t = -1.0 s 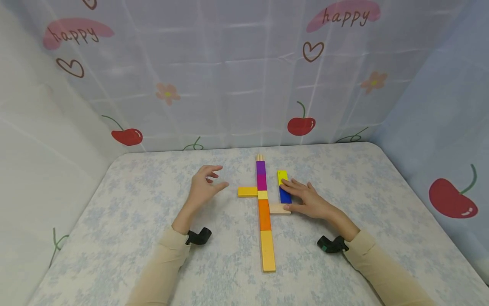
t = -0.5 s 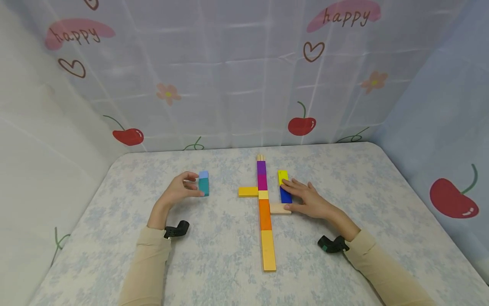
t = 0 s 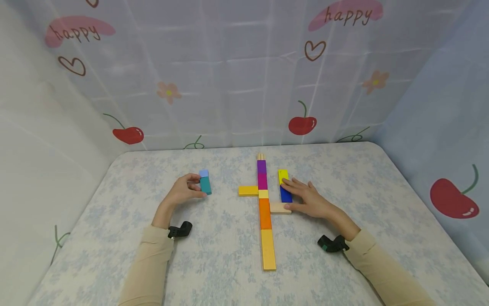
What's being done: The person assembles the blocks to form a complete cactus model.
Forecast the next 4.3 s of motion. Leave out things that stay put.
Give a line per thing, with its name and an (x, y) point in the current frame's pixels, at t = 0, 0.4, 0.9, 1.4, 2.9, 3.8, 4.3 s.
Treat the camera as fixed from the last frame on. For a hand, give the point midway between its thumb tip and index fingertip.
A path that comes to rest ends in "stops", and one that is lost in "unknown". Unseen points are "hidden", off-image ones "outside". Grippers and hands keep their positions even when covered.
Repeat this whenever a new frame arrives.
teal rectangular block: (206, 185) (206, 185) (207, 185) (219, 173) (240, 178) stops
left hand: (205, 186) (206, 185) (206, 185) (219, 174) (241, 177) stops

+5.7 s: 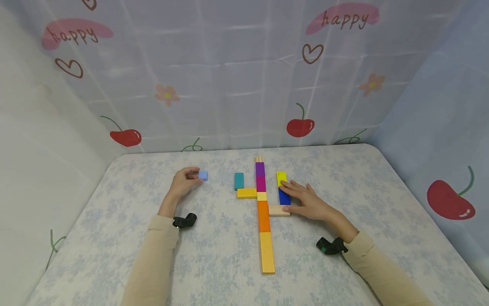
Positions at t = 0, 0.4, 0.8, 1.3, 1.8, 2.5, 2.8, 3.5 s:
small light blue square block: (203, 175) (203, 176) (206, 172) (229, 160) (239, 165) stops
left hand: (203, 175) (203, 175) (206, 171) (229, 160) (239, 165) stops

